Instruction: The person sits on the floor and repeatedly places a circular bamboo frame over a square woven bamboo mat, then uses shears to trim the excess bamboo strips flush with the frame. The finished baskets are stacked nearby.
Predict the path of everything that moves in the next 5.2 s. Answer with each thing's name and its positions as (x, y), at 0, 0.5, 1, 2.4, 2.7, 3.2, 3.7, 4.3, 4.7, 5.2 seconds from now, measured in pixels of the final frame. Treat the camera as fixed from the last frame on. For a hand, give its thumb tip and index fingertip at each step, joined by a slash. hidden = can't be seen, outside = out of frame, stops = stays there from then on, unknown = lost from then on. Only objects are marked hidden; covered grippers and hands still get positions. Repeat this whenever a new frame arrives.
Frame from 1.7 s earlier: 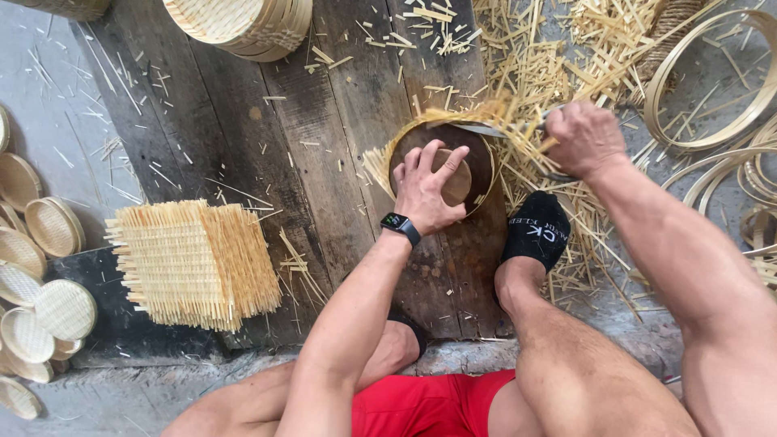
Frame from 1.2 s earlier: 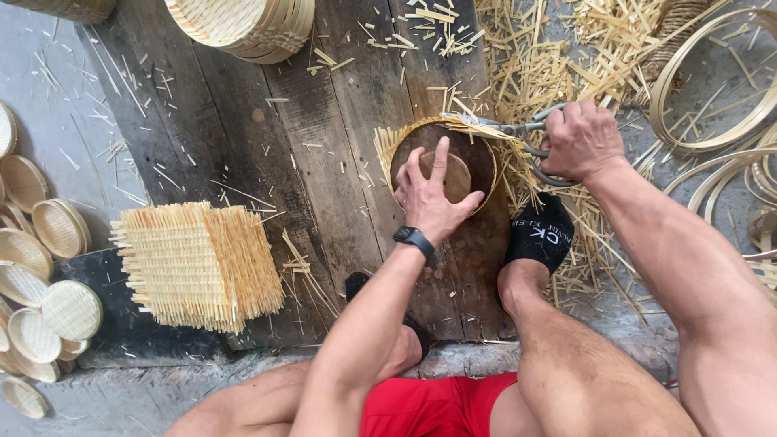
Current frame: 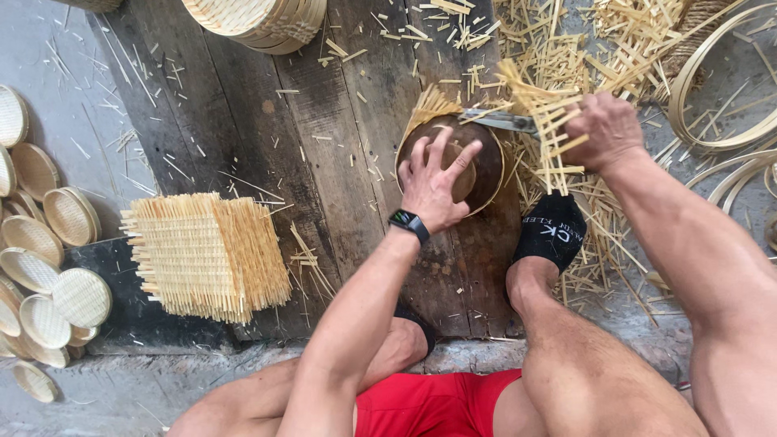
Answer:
large metal shears: (524, 124) (532, 124) (534, 128) (601, 84) (599, 73) stops
round dark wooden mold: (456, 165) (463, 168) (462, 169) (463, 182) (464, 188) (468, 188) (463, 187) (459, 162) (471, 169) (538, 176)
round woven bamboo basket: (450, 164) (458, 167) (459, 169) (463, 179) (466, 184) (469, 185) (466, 183) (462, 161) (457, 166) (418, 155)
left hand: (467, 204)/(468, 137) (471, 203)/(474, 140) (485, 200)/(476, 137) (465, 168)/(430, 134) (455, 129)/(447, 127) (459, 122)/(447, 117) (423, 175)/(414, 171) (442, 196)/(443, 193) (432, 179)/(430, 155) (365, 123)/(375, 134)
right hand: (553, 135)/(584, 122) (561, 126)/(596, 127) (560, 139)/(592, 112) (575, 136)/(645, 96) (505, 165)/(513, 158) (505, 162)/(518, 157) (508, 176)/(514, 175) (497, 184)/(496, 188) (452, 196)/(499, 128) (577, 183)/(545, 167)

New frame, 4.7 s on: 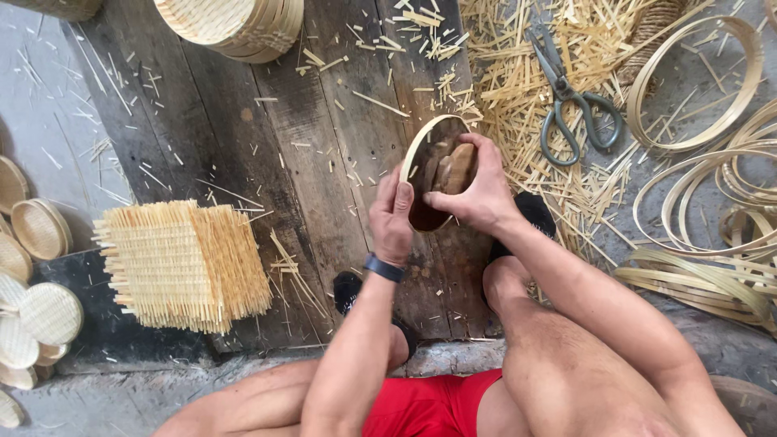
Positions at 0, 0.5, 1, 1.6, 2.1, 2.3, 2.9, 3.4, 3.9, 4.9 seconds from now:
round dark wooden mold: (444, 172) (506, 178) (487, 212) (491, 205) (491, 204) (484, 199) (440, 155) (411, 152) stops
round woven bamboo basket: (431, 170) (393, 160) (401, 110) outside outside outside outside stops
bunch of square woven bamboo mats: (158, 265) (158, 265) (158, 265) (158, 265) (158, 265) (158, 265) (156, 250) (188, 199) (214, 183) (208, 196)
single square woven bamboo mat: hidden hidden hidden hidden hidden hidden hidden (194, 194) (217, 179) (264, 125)
left hand: (406, 182)/(404, 159) (342, 129)/(353, 141) (418, 167)/(429, 146) (235, 9)/outside (245, 10)/outside (246, 12)/outside (235, 233)/(157, 216) (233, 215)/(227, 202) (258, 238)/(232, 205) (251, 191)/(246, 184)
right hand: (427, 198)/(469, 133) (542, 184)/(513, 170) (521, 200)/(491, 192) (525, 191)/(497, 186) (525, 191)/(499, 187) (521, 180)/(491, 180) (500, 147)/(480, 159) (472, 174)/(464, 172) (472, 181)/(462, 179) (494, 162)/(479, 162)

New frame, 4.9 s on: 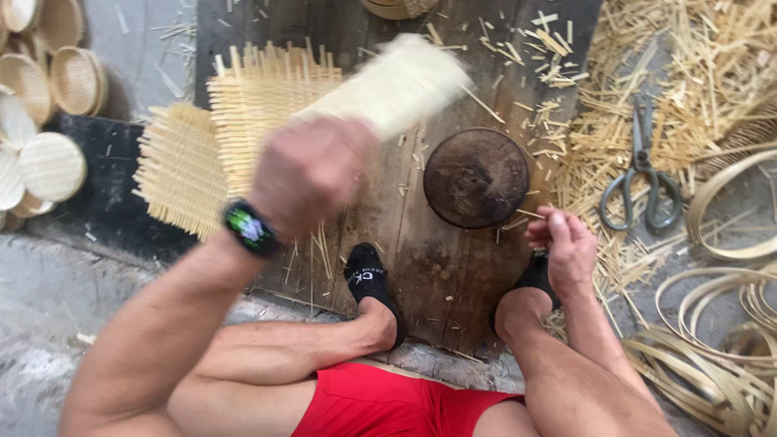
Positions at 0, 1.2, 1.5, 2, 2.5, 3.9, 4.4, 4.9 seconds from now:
single square woven bamboo mat: (382, 95) (480, 182) (475, 183) (470, 183) (460, 186) (488, 192) stops
thin bamboo hoop: (743, 204) (743, 204) (743, 204) (743, 204) (743, 204) (743, 204) (766, 219) (769, 242)
left hand: (351, 150)/(349, 142) (433, 178)/(428, 171) (428, 182)/(421, 174) (420, 186)/(411, 172) (414, 188)/(398, 169) (400, 164)/(376, 139) (393, 164)/(372, 139) (433, 173)/(414, 143)
right hand: (553, 215)/(536, 210) (519, 194)/(532, 189) (516, 197)/(531, 190) (553, 200)/(563, 192) (681, 236)/(702, 233) outside (708, 251)/(715, 251) (751, 268)/(761, 271)

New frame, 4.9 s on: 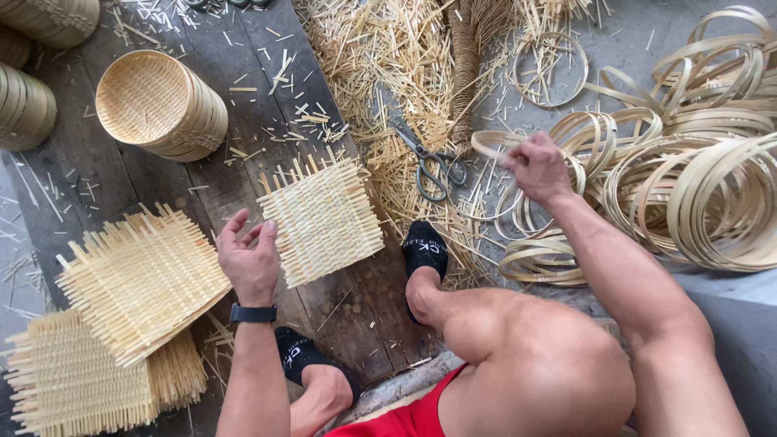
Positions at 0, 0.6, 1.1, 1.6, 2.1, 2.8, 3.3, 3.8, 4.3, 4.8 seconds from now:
thin bamboo hoop: (504, 146) (427, 158) (341, 192) (280, 181) (353, 249) (316, 208) (313, 201) (332, 219) stops
left hand: (272, 224)/(248, 214) (326, 178)/(326, 154) (251, 174)/(261, 196) (269, 202)/(290, 194) (259, 157)/(286, 211) (237, 192)/(255, 205) (239, 199)/(252, 197) (290, 228)/(284, 227) (293, 230)/(286, 230) (296, 230)/(290, 230)
right hand: (502, 164)/(509, 162) (449, 98)/(450, 111) (348, 129)/(376, 155) (349, 118)/(354, 101) (298, 205)/(300, 200) (356, 147)/(348, 171) (349, 178)/(350, 170) (362, 196)/(362, 185) stops

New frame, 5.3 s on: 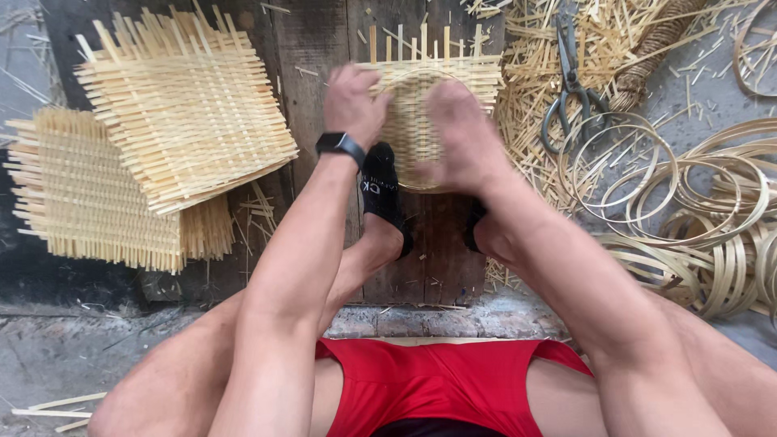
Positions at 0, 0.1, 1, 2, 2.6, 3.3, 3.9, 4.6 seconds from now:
large metal shears: (569, 83) (569, 83) (569, 83) (569, 83) (569, 83) (573, 131) (509, 135) (526, 116)
round dark wooden mold: hidden hidden hidden hidden (432, 134) (443, 120) (438, 120) (444, 125)
single square woven bamboo mat: (425, 119) (434, 113) (442, 114) (467, 88) (440, 131) (450, 117) (441, 118) (444, 123)
thin bamboo hoop: (422, 129) (430, 125) (433, 127) (460, 95) (432, 136) (441, 123) (437, 123) (441, 128)
left hand: (390, 92)/(381, 84) (429, 78)/(424, 61) (424, 74)/(428, 65) (442, 114)/(442, 77) (458, 158)/(418, 105) (466, 146)/(453, 83) (454, 158)/(445, 87) (459, 162)/(454, 93)
right hand: (425, 170)/(433, 104) (394, 189)/(400, 119) (402, 175)/(400, 134) (655, 109)/(670, 122) (598, 165)/(608, 157) (539, 155)/(557, 154) (483, 149)/(499, 176) (529, 134)/(552, 125)

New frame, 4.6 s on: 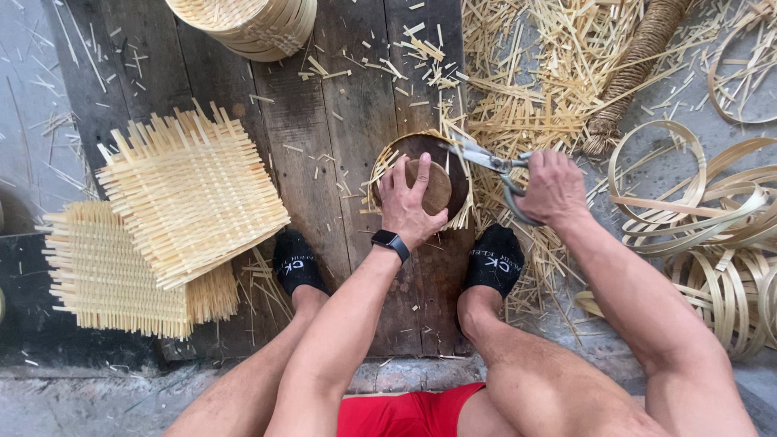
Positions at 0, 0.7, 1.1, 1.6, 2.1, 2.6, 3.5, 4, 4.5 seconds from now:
large metal shears: (500, 165) (500, 162) (496, 161) (495, 157) (492, 157) (482, 160) (486, 160) (498, 164) (508, 160)
round dark wooden mold: (422, 180) (421, 181) (425, 185) (425, 183) (423, 186) (422, 192) (426, 190) (428, 192) (428, 199)
single square woven bamboo mat: (420, 180) (418, 180) (423, 182) (423, 182) (421, 184) (421, 191) (424, 189) (426, 192) (425, 198)
thin bamboo hoop: (420, 182) (418, 182) (424, 185) (424, 184) (422, 186) (421, 191) (424, 189) (426, 192) (425, 198)
left hand: (442, 211)/(427, 152) (445, 210)/(412, 151) (435, 216)/(428, 158) (449, 205)/(409, 153) (446, 210)/(424, 155) (422, 229)/(445, 176) (433, 228)/(456, 176) (436, 231)/(457, 179) (417, 239)/(456, 204)
right hand: (509, 179)/(532, 169) (518, 166)/(537, 161) (517, 163)/(529, 164) (506, 171)/(532, 154) (509, 174)/(527, 155) (506, 172)/(521, 159) (513, 163)/(526, 160) (516, 168)/(533, 163) (526, 167)/(543, 176)

